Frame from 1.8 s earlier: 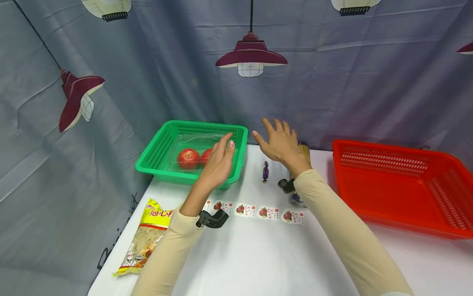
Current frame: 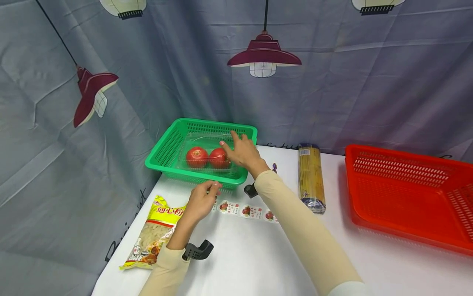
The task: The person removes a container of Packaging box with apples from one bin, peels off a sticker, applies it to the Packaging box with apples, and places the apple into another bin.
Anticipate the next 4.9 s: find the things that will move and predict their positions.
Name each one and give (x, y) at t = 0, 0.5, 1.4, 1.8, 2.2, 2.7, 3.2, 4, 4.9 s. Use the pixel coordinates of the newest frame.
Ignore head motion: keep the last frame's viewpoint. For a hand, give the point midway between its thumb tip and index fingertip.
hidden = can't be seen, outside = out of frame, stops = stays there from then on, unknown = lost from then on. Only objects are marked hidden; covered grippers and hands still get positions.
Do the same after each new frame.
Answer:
clear plastic box of apples: (208, 153) (208, 153) (206, 153) (205, 153) (203, 153) (202, 152) (205, 152) (205, 143) (218, 146)
right hand: (230, 136) (226, 139) (224, 142) (228, 145) (228, 146) (226, 146) (229, 145) (233, 136) (258, 137)

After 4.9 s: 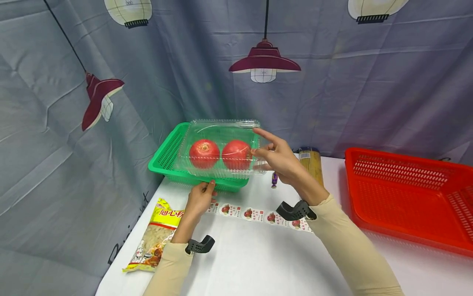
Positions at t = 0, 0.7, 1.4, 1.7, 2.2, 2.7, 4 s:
clear plastic box of apples: (220, 149) (237, 161) (258, 185) (266, 199) (276, 223) (279, 241) (278, 248)
right hand: (259, 140) (283, 154) (308, 182) (320, 196) (328, 222) (325, 240) (321, 251)

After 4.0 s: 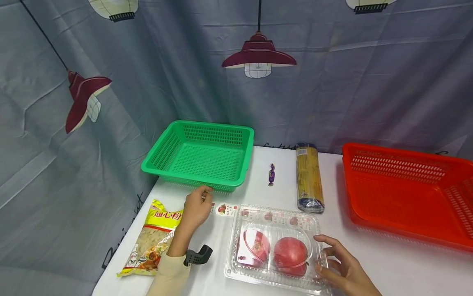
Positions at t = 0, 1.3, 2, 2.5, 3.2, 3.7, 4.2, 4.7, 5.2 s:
white strip of stickers: (250, 214) (250, 214) (263, 214) (265, 215) (268, 204) (267, 202) (270, 202) (266, 203) (266, 200)
fruit label sticker: (209, 209) (209, 209) (223, 206) (223, 208) (226, 195) (233, 192) (243, 196) (243, 203) (247, 202)
left hand: (215, 192) (220, 198) (225, 207) (226, 205) (230, 190) (234, 187) (243, 195) (250, 197) (250, 190)
right hand: (319, 251) (320, 251) (319, 252) (320, 251) (318, 246) (290, 217) (257, 199) (252, 198) (255, 195)

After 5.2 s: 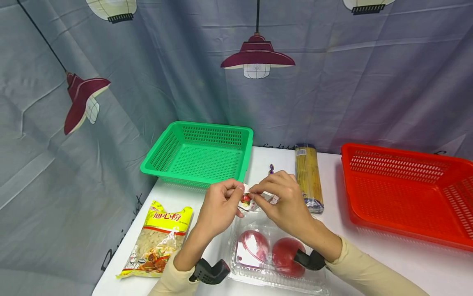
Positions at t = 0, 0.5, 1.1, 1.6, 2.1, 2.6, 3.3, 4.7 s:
white strip of stickers: (266, 200) (273, 197) (260, 202) (255, 208) (253, 209) (260, 212) stops
fruit label sticker: (248, 201) (259, 195) (267, 196) (274, 202) (281, 207) (284, 213) (289, 218) (288, 232)
left hand: (250, 190) (245, 179) (224, 185) (211, 192) (211, 194) (212, 197) (215, 197) (241, 216)
right hand: (255, 195) (264, 190) (279, 195) (285, 200) (293, 203) (297, 208) (302, 212) (302, 226)

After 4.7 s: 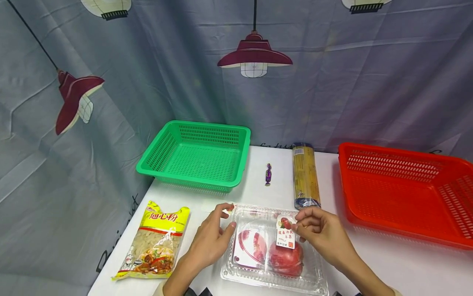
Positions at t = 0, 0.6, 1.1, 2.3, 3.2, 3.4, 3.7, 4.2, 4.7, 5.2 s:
clear plastic box of apples: (273, 248) (273, 248) (273, 248) (273, 248) (273, 248) (272, 248) (273, 247) (277, 244) (281, 235) (304, 217)
fruit label sticker: (285, 232) (285, 237) (285, 236) (284, 237) (285, 237) (285, 236) (284, 234) (286, 231) (291, 222) (313, 202)
left hand: (238, 216) (243, 228) (244, 230) (246, 232) (246, 237) (246, 236) (244, 237) (244, 233) (248, 223) (266, 204)
right hand: (299, 226) (299, 231) (294, 232) (292, 240) (322, 227) (331, 228) (344, 233) (360, 227) (378, 228) (380, 228)

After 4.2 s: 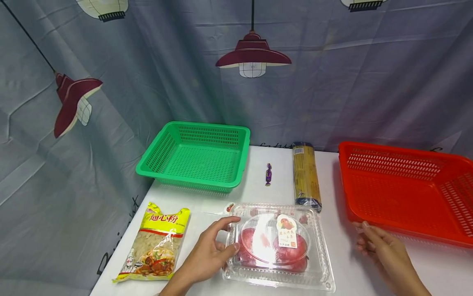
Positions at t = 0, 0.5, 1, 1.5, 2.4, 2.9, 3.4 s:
clear plastic box of apples: (277, 245) (281, 236) (305, 217) (333, 194) (370, 180) (389, 179) (410, 182)
fruit label sticker: (287, 231) (292, 222) (314, 202) (342, 180) (378, 166) (400, 166) (425, 170)
left hand: (244, 234) (248, 224) (266, 205) (294, 182) (334, 164) (354, 162) (378, 162)
right hand: (361, 227) (380, 227) (381, 227) (383, 231) (383, 228) stops

